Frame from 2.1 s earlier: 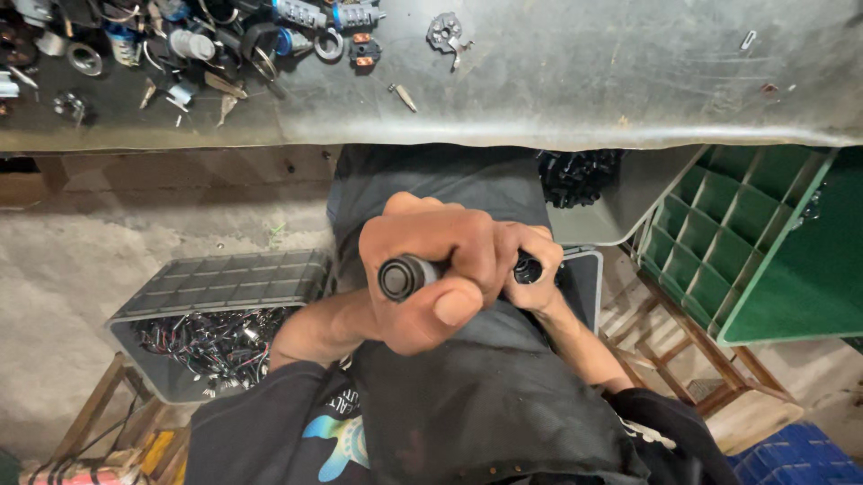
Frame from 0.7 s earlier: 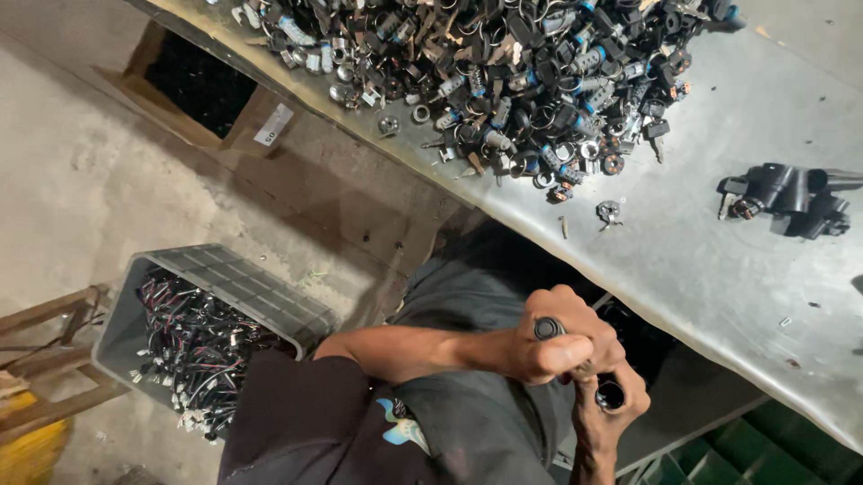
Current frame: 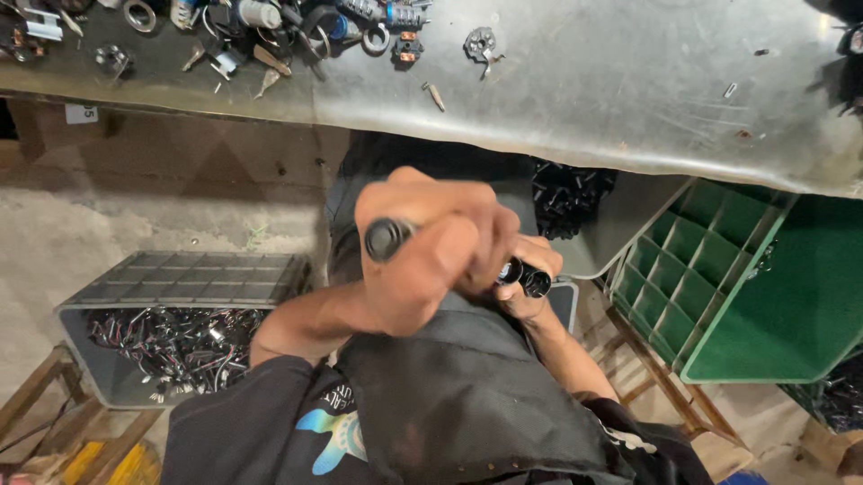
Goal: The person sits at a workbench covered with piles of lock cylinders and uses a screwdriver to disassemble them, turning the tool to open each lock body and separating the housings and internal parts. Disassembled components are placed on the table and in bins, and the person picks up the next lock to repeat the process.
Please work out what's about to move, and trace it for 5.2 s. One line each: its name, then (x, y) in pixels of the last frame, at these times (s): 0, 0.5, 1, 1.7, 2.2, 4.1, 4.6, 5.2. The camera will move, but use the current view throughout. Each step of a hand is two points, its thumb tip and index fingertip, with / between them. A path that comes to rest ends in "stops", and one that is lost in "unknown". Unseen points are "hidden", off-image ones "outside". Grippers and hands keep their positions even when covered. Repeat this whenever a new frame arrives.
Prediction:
grey screwdriver with black cap: (391, 240) (463, 265) (481, 269) (503, 222) (403, 335) (264, 206) (437, 206) (434, 192)
black lock housing: (527, 278) (541, 284) (532, 294) (525, 301) hidden hidden hidden hidden
left hand: (474, 217)/(452, 266) (527, 251)/(529, 274) (544, 245)/(523, 270) (542, 234)/(495, 258) (531, 273)/(499, 278) (304, 180)/(303, 223) (483, 197)/(448, 222) (486, 180)/(458, 210)
right hand: (500, 288)/(494, 262) (554, 276)/(503, 293) (489, 273)/(499, 265) (488, 291)/(501, 250) (466, 304)/(471, 272) unknown

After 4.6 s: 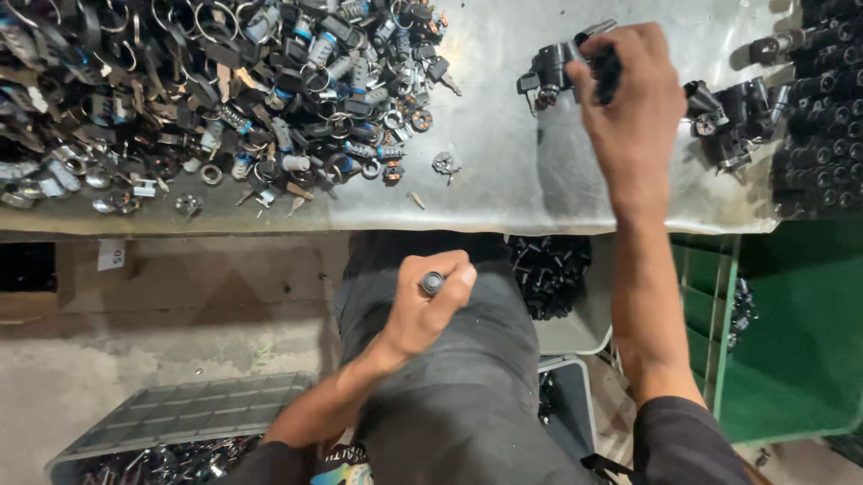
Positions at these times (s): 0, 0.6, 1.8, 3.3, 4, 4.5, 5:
grey screwdriver with black cap: (431, 284) (428, 274) (500, 294) (452, 287) (448, 286) (448, 289) (460, 288)
black lock housing: hidden (614, 102) (540, 279) (493, 265) (483, 262) (484, 268) (497, 268)
black lock housing: hidden (645, 141) (567, 323) hidden hidden hidden hidden
black lock housing: hidden (632, 119) (547, 303) hidden hidden hidden hidden
small black switch part: (545, 100) (545, 100) (545, 100) (547, 126) (626, 93) outside hidden
left hand: (466, 272)/(442, 297) (467, 259)/(449, 286) (542, 295)/(543, 251) (496, 278)/(480, 258) (485, 277)/(470, 258) (484, 282)/(469, 259) (495, 281)/(485, 250)
right hand: (569, 77)/(593, 59) (608, 122)/(611, 93) (519, 310)/(541, 265) (535, 143)/(565, 110) (620, 105)/(630, 79) (418, 3)/outside (533, 275)/(495, 222)

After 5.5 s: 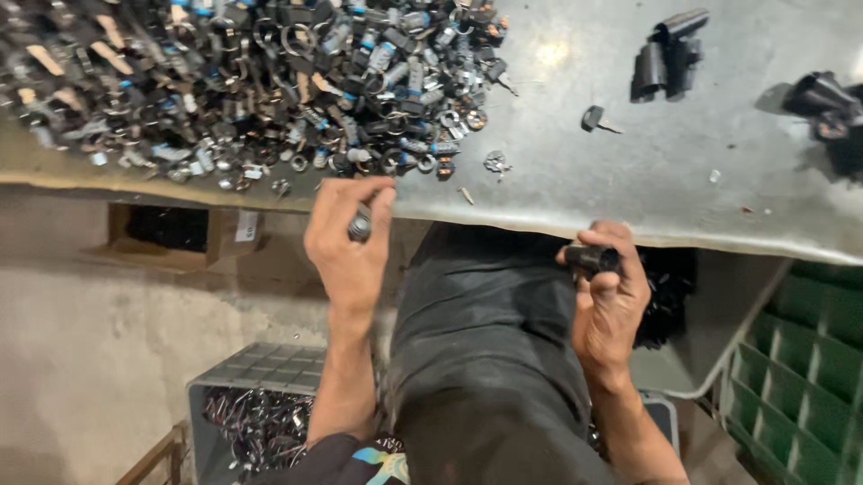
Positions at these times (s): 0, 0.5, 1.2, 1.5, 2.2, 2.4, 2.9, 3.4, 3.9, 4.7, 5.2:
grey screwdriver with black cap: (360, 228) (374, 186) (365, 206) (440, 265) (457, 268) (460, 273) (486, 288) (506, 308) (513, 296) (522, 294) (496, 278)
black lock housing: (592, 257) (581, 264) (552, 264) (556, 264) (570, 282) (622, 243) (635, 248) (636, 257) (626, 260) (608, 261) (584, 264)
silver and blue lock cylinder with keys: hidden hidden (437, 177) (497, 286) (497, 262) (505, 268) (524, 282) (533, 294) (532, 282) (549, 275) (516, 277)
left hand: (393, 192)/(387, 184) (399, 171)/(386, 144) (405, 178)/(405, 175) (480, 264)/(483, 260) (502, 268)/(505, 251) (507, 268)/(509, 259) (533, 284)/(533, 273) (559, 296)/(556, 276) (558, 280)/(552, 268) (565, 275)/(564, 257) (553, 284)/(539, 255)
right hand: (608, 281)/(582, 237) (615, 282)/(581, 240) (579, 270)/(546, 244) (536, 265)/(531, 243) (541, 275)/(543, 267) (614, 259)/(602, 228) (674, 259)/(656, 219) (679, 268)/(646, 233) (634, 279)/(623, 244) (617, 276)/(595, 249) (592, 287)/(573, 236)

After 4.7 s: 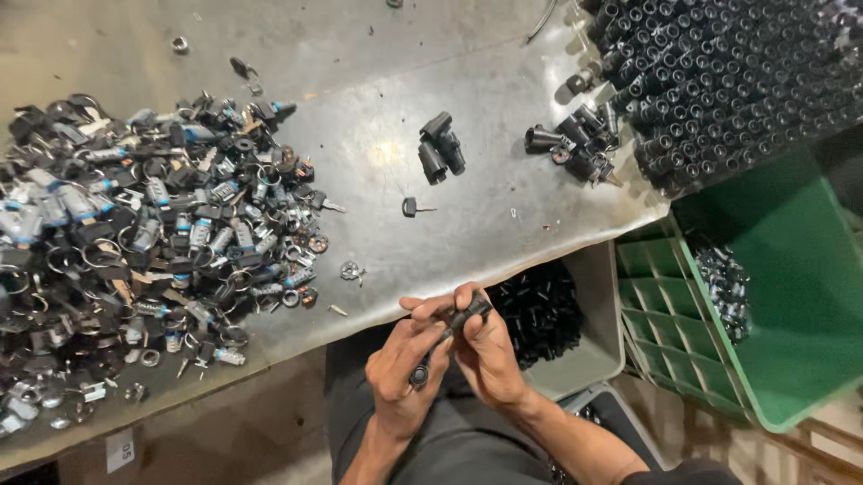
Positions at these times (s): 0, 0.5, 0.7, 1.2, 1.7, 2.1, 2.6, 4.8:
grey screwdriver with black cap: (419, 375) (395, 370) (399, 381) (304, 402) (307, 405) (320, 418) (357, 399) (297, 407)
black lock housing: (468, 314) (452, 325) (448, 330) (462, 337) (440, 388) (439, 393) (459, 402) hidden
silver and blue lock cylinder with keys: (433, 346) (411, 360) (411, 370) hidden hidden hidden hidden hidden
left hand: (446, 339)/(436, 326) (444, 350)/(421, 331) (440, 353)/(413, 338) (190, 398)/(260, 383) (224, 392)/(286, 418) (323, 415)/(356, 432) (384, 378)/(399, 404) (317, 367)/(326, 399)
right hand: (477, 323)/(456, 308) (463, 342)/(436, 305) (457, 343)/(428, 306) (459, 346)/(440, 323) (432, 388)/(416, 378) (445, 408)/(417, 382) (454, 417)/(438, 380) (256, 149)/(261, 132)

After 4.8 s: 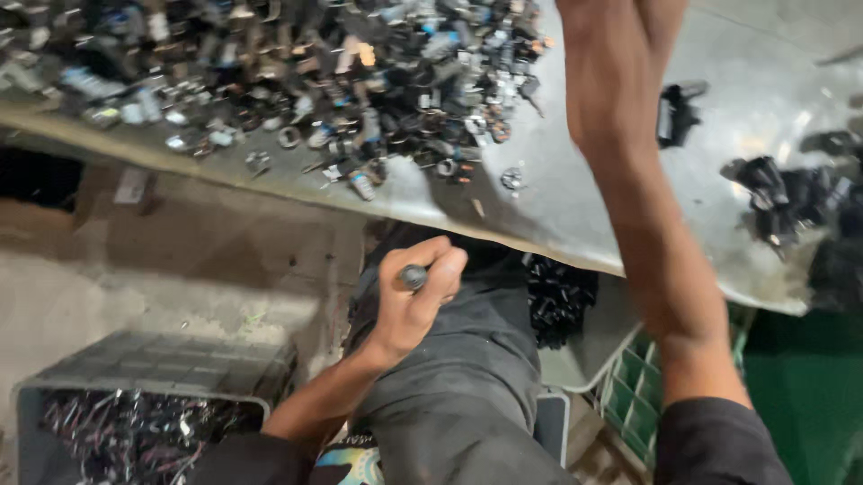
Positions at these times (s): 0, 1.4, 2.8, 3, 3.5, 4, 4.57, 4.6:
grey screwdriver with black cap: (413, 278) (449, 300) (477, 302) (468, 289) (478, 297) (546, 299) (535, 294) (535, 298)
black lock housing: hidden hidden hidden (671, 138) (667, 155) (596, 289) (586, 308) (588, 313)
black lock housing: hidden (675, 185) hidden (719, 162) (707, 183) (649, 338) (644, 357) (645, 357)
black lock housing: hidden hidden hidden (693, 147) (683, 168) (617, 318) (624, 339) (628, 341)
left hand: (456, 256)/(437, 287) (496, 289)/(465, 313) (523, 289)/(487, 310) (514, 279)/(474, 301) (522, 289)/(488, 307) (590, 307)/(577, 253) (578, 292)/(588, 302) (581, 298)/(587, 304)
right hand: (629, 3)/outside (664, 195)/(694, 164) (656, 131)/(695, 125) (675, 159)/(714, 146) (661, 170)/(700, 161) (607, 306)/(646, 301) (581, 320)/(638, 319) (583, 322)/(636, 316)

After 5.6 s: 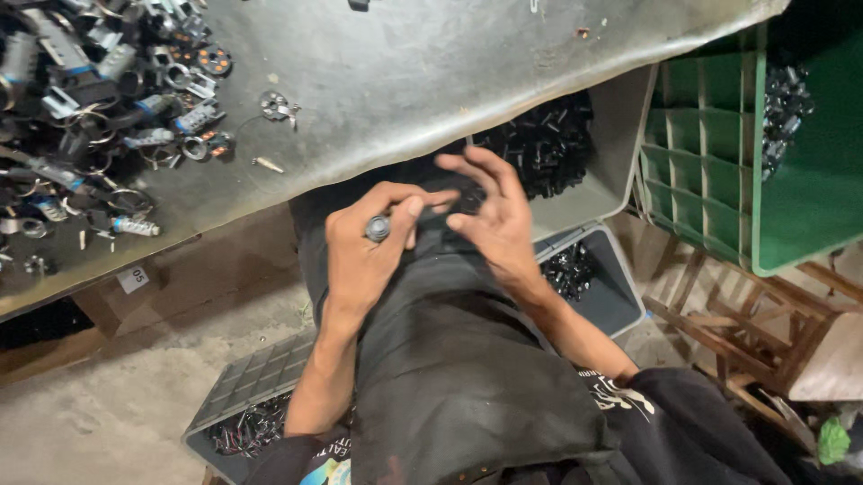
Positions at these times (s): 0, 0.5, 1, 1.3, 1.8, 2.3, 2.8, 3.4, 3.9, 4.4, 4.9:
grey screwdriver with black cap: (379, 228) (350, 220) (234, 78) outside (147, 242) (347, 214) (357, 216) (203, 292) (233, 321) (233, 294) (290, 286)
black lock housing: (468, 202) (456, 205) (422, 145) (454, 143) (479, 108) (457, 131) (446, 160) (418, 227) (437, 259) hidden hidden
black-headed keys on a ring: hidden hidden hidden hidden (222, 184) (395, 170) (397, 181) hidden hidden hidden hidden
left hand: (418, 197)/(424, 195) (376, 176)/(371, 169) (225, 62)/(217, 17) outside (230, 170)/(170, 176) (394, 187)/(395, 177) (396, 187)/(395, 186) (7, 298)/(117, 297) (259, 301)/(307, 313) (258, 291)/(308, 279) (326, 260)/(343, 268)
right hand: (459, 219)/(469, 164) (433, 222)/(434, 190) (416, 165)/(393, 124) (460, 160)/(436, 115) (512, 105)/(474, 77) (489, 134)/(450, 107) (451, 180)/(443, 137) (406, 241)/(388, 213) (429, 267)/(410, 249) (436, 258)/(431, 232) (460, 266)/(453, 245)

